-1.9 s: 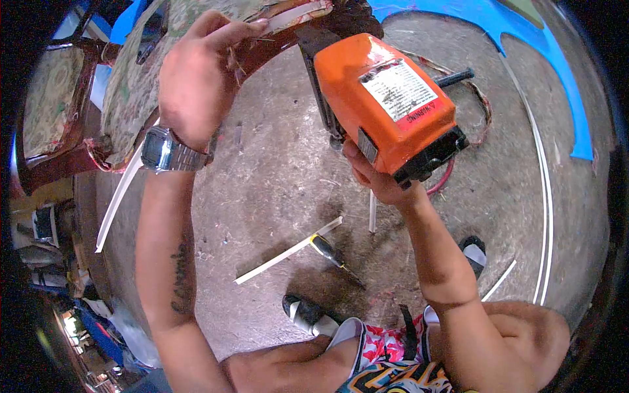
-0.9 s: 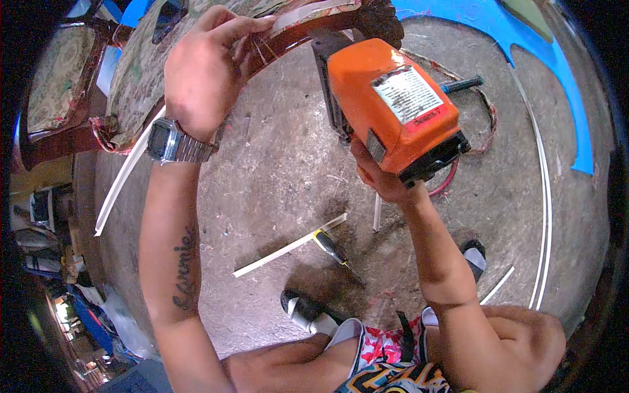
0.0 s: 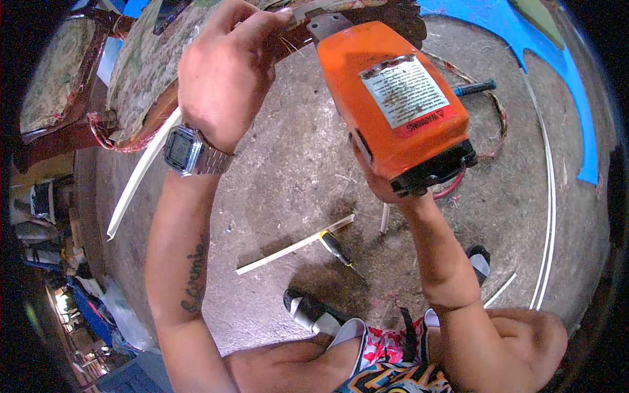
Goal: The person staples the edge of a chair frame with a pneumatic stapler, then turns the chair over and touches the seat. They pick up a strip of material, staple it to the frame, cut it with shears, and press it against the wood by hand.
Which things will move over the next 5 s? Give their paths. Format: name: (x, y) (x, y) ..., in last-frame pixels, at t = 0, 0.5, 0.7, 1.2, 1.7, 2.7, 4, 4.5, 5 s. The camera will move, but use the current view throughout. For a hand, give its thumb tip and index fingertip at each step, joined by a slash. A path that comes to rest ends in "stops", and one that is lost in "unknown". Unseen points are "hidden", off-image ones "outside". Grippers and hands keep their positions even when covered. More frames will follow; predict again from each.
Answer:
orange pneumatic stapler: (393, 102) (414, 113) (397, 121) (378, 103) (399, 116) (346, 115) (334, 116) (343, 132) (327, 128)
long white trim strip: (175, 116) (161, 136) (162, 133) (252, 34) (246, 45) (239, 50) (220, 68) (208, 82) (209, 83)
left hand: (272, 44)/(287, 13) (252, 56)/(265, 27) (253, 56)/(265, 26) (260, 54)/(265, 28) (227, 71)/(243, 42) (236, 76)/(241, 46) (218, 92)/(223, 70) (194, 120)/(206, 87) (188, 123)/(205, 83)
right hand: (355, 165)/(350, 127) (368, 154)/(378, 164) (355, 167)/(363, 166) (342, 167)/(342, 132) (351, 166)/(358, 145) (325, 170)/(326, 146) (318, 166)/(314, 148) (318, 177)/(317, 157) (305, 180)/(299, 153)

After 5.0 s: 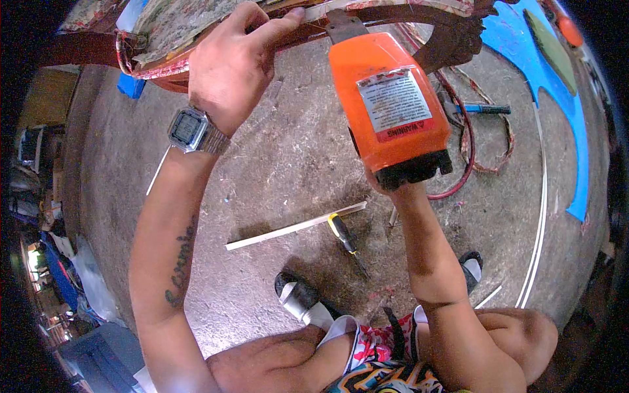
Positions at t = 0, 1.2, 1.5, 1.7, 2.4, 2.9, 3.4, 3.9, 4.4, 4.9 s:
orange pneumatic stapler: (387, 102) (387, 106) (372, 104) (364, 100) (389, 108) (384, 121) (358, 113) (327, 112) (357, 124) (323, 116)
long white trim strip: (300, 17) (290, 17) (289, 18) (289, 19) (299, 16) (269, 26) (266, 25) (264, 27) (238, 41) (237, 40)
left hand: (254, 52)/(298, 14) (251, 57)/(287, 19) (252, 56)/(292, 16) (252, 58)/(292, 15) (256, 54)/(296, 15) (245, 55)/(262, 25) (240, 49)/(261, 29) (245, 53)/(264, 31) (223, 65)/(237, 40) (222, 61)/(238, 40)
right hand: (355, 147)/(351, 120) (353, 146)/(348, 127) (340, 152)/(336, 130) (330, 153)/(328, 127) (351, 145)/(355, 127) (346, 156)/(345, 132) (343, 148)/(339, 120) (317, 145)/(324, 112) (326, 162)/(328, 144) (300, 167)/(307, 139)

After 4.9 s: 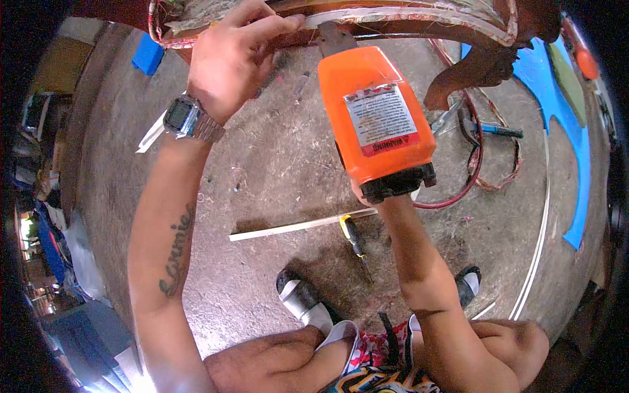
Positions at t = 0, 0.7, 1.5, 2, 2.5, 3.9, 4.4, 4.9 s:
orange pneumatic stapler: (375, 116) (390, 122) (359, 121) (326, 120) (370, 189) (401, 219) (391, 225) (404, 199)
wooden chair with floral seat: (319, 8) (319, 8) (319, 8) (319, 8) (319, 8) outside outside outside
long white trim strip: (307, 22) (291, 27) (295, 23) (297, 22) (345, 18) (345, 18) (406, 4) (385, 14)
left hand: (273, 42)/(295, 24) (272, 39)/(274, 17) (263, 40)/(282, 23) (261, 39)/(284, 21) (183, 18)/outside (78, 113)/(94, 106) (378, 64)/(386, 10) (341, 38)/(383, 17)
right hand: (333, 164)/(342, 137) (339, 170)/(344, 146) (323, 165)/(327, 135) (294, 167)/(314, 126) (373, 218)/(373, 179) outside (359, 237)/(366, 199) (391, 229)/(391, 186)

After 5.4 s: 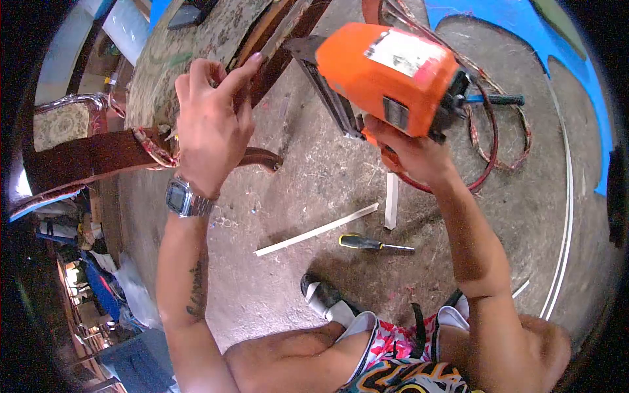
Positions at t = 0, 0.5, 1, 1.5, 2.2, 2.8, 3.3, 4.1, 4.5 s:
orange pneumatic stapler: (378, 86) (350, 83) (377, 105) (343, 104) (365, 127) (332, 120) (349, 134) (319, 138) (342, 150)
long white trim strip: (267, 49) (265, 51) (252, 67) (252, 68) (247, 77) (243, 83) (234, 87) (232, 92) (229, 94)
left hand: (240, 93)/(258, 60) (239, 95)/(257, 61) (235, 100)/(240, 80) (238, 99)/(239, 85) (225, 116)/(228, 94) (216, 128)/(230, 98) (204, 136)/(215, 109) (208, 134)/(213, 115) (202, 135)/(205, 119)
right hand: (365, 133)/(361, 106) (342, 125)/(342, 98) (354, 142)/(359, 116) (329, 143)/(334, 122) (341, 163)/(349, 130) (323, 159)/(323, 139) (325, 167)/(333, 146) (301, 182)/(304, 161) (312, 187)/(322, 162)

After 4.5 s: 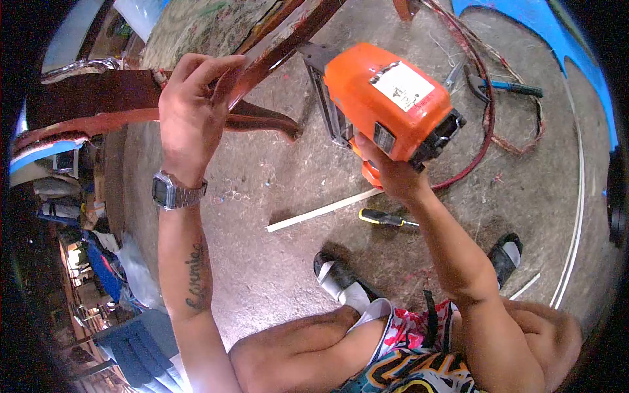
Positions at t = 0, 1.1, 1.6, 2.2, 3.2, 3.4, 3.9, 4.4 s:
orange pneumatic stapler: (385, 105) (333, 122) (341, 139) (306, 142) (383, 202) (379, 206) stops
wooden chair with floral seat: (201, 25) (201, 25) (201, 25) (201, 25) (220, 31) (222, 27) (239, 9) (244, 37)
long white trim strip: (263, 44) (261, 50) (255, 53) (252, 57) (263, 57) (263, 57) (263, 57) (262, 35)
left hand: (234, 75)/(241, 56) (231, 85)/(246, 58) (221, 89)/(228, 69) (225, 88)/(229, 72) (164, 134)/(192, 107) (186, 122)/(215, 93) (193, 109)/(221, 85) (219, 96)/(204, 94)
right hand: (349, 143)/(360, 119) (319, 163)/(323, 139) (321, 183)/(328, 161) (291, 181)/(300, 132) (379, 230)/(370, 197) (357, 162)/(371, 112) outside (396, 110)/(405, 88)

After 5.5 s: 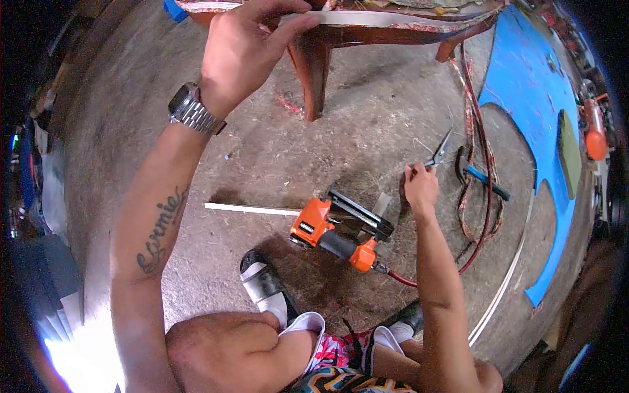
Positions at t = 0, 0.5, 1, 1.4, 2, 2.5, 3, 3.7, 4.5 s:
long white trim strip: (364, 19) (367, 19) (366, 19) (363, 18) (374, 19) (383, 20) (385, 22) (380, 20) (357, 16)
black-handled metal shears: (433, 160) (437, 163) (428, 171) (333, 159) (351, 132) (352, 123) (351, 123) (399, 178) (374, 163)
left hand: (309, 17)/(296, 17) (309, 19)/(297, 19) (307, 22)/(300, 13) (310, 19)/(299, 22) (305, 29)/(302, 29) (310, 27)/(303, 37) (323, 30)/(315, 43) (317, 30)/(310, 17) (323, 24)/(303, 29)
right hand: (408, 168)/(419, 166) (415, 178)/(439, 167) (417, 187)/(422, 178) (332, 218)/(339, 174) (335, 184)/(346, 141) (336, 173)/(349, 138) (339, 169)/(345, 140) (403, 209)/(413, 192) (354, 16)/(352, 4)

